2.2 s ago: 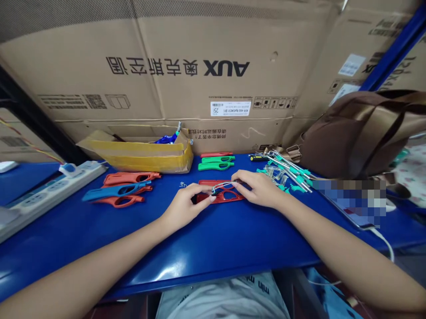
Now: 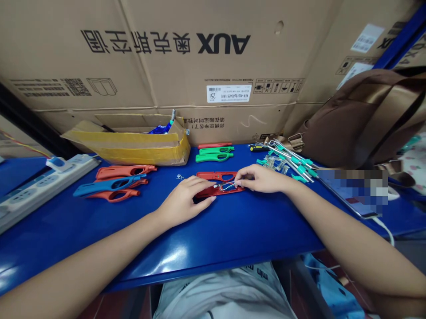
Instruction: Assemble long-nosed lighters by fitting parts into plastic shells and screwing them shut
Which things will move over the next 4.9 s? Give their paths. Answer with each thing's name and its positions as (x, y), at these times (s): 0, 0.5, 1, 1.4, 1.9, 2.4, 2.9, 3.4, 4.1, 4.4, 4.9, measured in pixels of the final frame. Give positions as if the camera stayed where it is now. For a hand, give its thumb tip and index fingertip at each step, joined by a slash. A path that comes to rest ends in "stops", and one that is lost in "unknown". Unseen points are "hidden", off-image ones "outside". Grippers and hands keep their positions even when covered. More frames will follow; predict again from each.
left hand: (214, 198)/(217, 187) (207, 198)/(213, 180) (210, 199)/(216, 184) (214, 197)/(216, 186) (209, 190)/(212, 189) (205, 196)/(209, 195) (204, 194)/(210, 189) stops
right hand: (233, 185)/(237, 188) (232, 186)/(235, 189) (232, 186)/(234, 187) (227, 188)/(231, 192) (230, 192)/(230, 193) (234, 193)/(223, 189) (235, 188)/(236, 189) stops

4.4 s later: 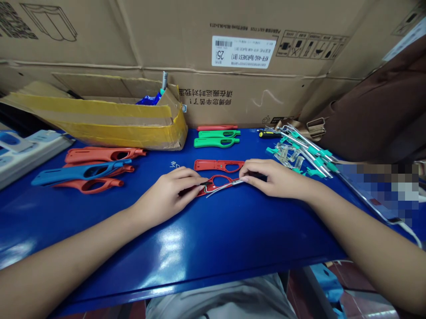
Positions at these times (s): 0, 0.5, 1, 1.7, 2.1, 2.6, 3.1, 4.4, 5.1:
red lighter shell half: (210, 186) (209, 186) (210, 186) (211, 189) (207, 188) (211, 189) (210, 192) stops
metal nozzle tube with wires and igniter: (238, 182) (236, 181) (237, 181) (238, 184) (240, 185) (239, 182) (237, 181) (236, 192) (230, 195)
left hand: (203, 188)/(212, 183) (201, 187)/(211, 182) (203, 189)/(212, 182) (202, 189)/(210, 184) (199, 181)/(207, 178) (207, 186)/(213, 182) (207, 189)/(214, 184) (206, 192)/(214, 188) (204, 192)/(210, 190)
right hand: (242, 180)/(241, 183) (242, 180)/(240, 183) (244, 180)/(236, 182) (246, 186)/(238, 186) (249, 187)/(240, 188) (246, 181)/(238, 182) (246, 180)/(237, 181) (234, 192)/(238, 191) (232, 198)/(241, 194)

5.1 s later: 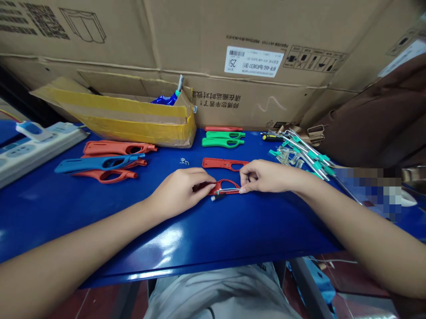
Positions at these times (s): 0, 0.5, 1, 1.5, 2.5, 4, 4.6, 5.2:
metal nozzle tube with wires and igniter: (236, 191) (236, 187) (236, 188) (231, 187) (227, 186) stops
left hand: (213, 186)/(218, 185) (217, 197)/(218, 189) (215, 188)/(217, 185) (213, 185)/(218, 182) stops
right hand: (237, 194)/(246, 190) (238, 190)/(243, 189) (238, 188)/(243, 190) (236, 189)/(232, 190) (234, 189)/(229, 189) (233, 191)/(227, 189) (228, 191)/(225, 191) (230, 191)/(230, 190)

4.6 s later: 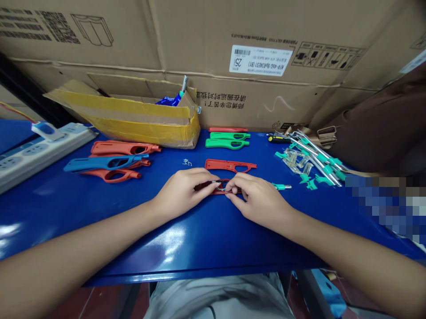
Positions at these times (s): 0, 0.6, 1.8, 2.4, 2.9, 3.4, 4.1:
right hand: (231, 194)/(228, 194) (233, 195)/(232, 194) (240, 193)/(237, 192) (238, 193)/(233, 193) (236, 193)/(236, 192) (239, 191)/(237, 191) (239, 191)/(238, 190)

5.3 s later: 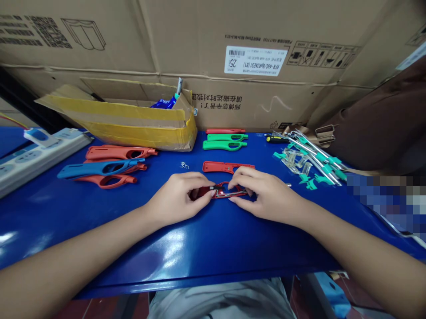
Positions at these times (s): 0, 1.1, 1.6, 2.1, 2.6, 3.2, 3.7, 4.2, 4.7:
metal nozzle tube with wires and igniter: (236, 193) (231, 198) (231, 199) (265, 196) stops
teal plastic trigger: hidden hidden hidden hidden hidden hidden hidden (279, 140) (233, 178)
left hand: (213, 193)/(219, 190) (217, 201)/(222, 194) (218, 203)/(220, 196) (218, 202)/(220, 195) (216, 201)/(223, 193) (215, 201)/(226, 193) (214, 202)/(227, 192) (217, 204)/(229, 192) (234, 194)/(230, 195)
right hand: (234, 198)/(229, 192) (229, 190)/(220, 191) (233, 192)/(221, 194) (242, 175)/(233, 169) (288, 153)/(285, 147) (291, 152)/(294, 146) (288, 145)/(290, 139) (275, 139)/(275, 137) (234, 175)/(232, 174)

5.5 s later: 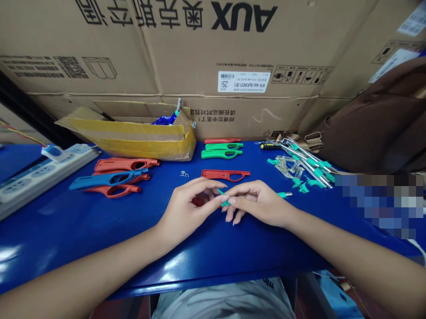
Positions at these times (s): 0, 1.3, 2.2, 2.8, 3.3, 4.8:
red lighter shell half: (201, 200) hidden (216, 204) (217, 205) (216, 207) (221, 208)
metal nozzle tube with wires and igniter: (281, 195) (281, 195) (281, 195) (281, 195) (235, 205) (267, 185)
teal plastic trigger: (224, 199) (223, 218) (233, 192) (232, 198) (228, 200) hidden
left hand: (225, 197)/(226, 189) (232, 194)/(232, 196) (220, 205)/(225, 198) (222, 210)/(226, 200) (221, 213)/(224, 202) (221, 212)/(227, 206)
right hand: (224, 199)/(220, 205) (232, 215)/(225, 215) (245, 194)/(244, 198) (242, 199)/(242, 203) (239, 200)/(237, 204) (232, 209)/(228, 209)

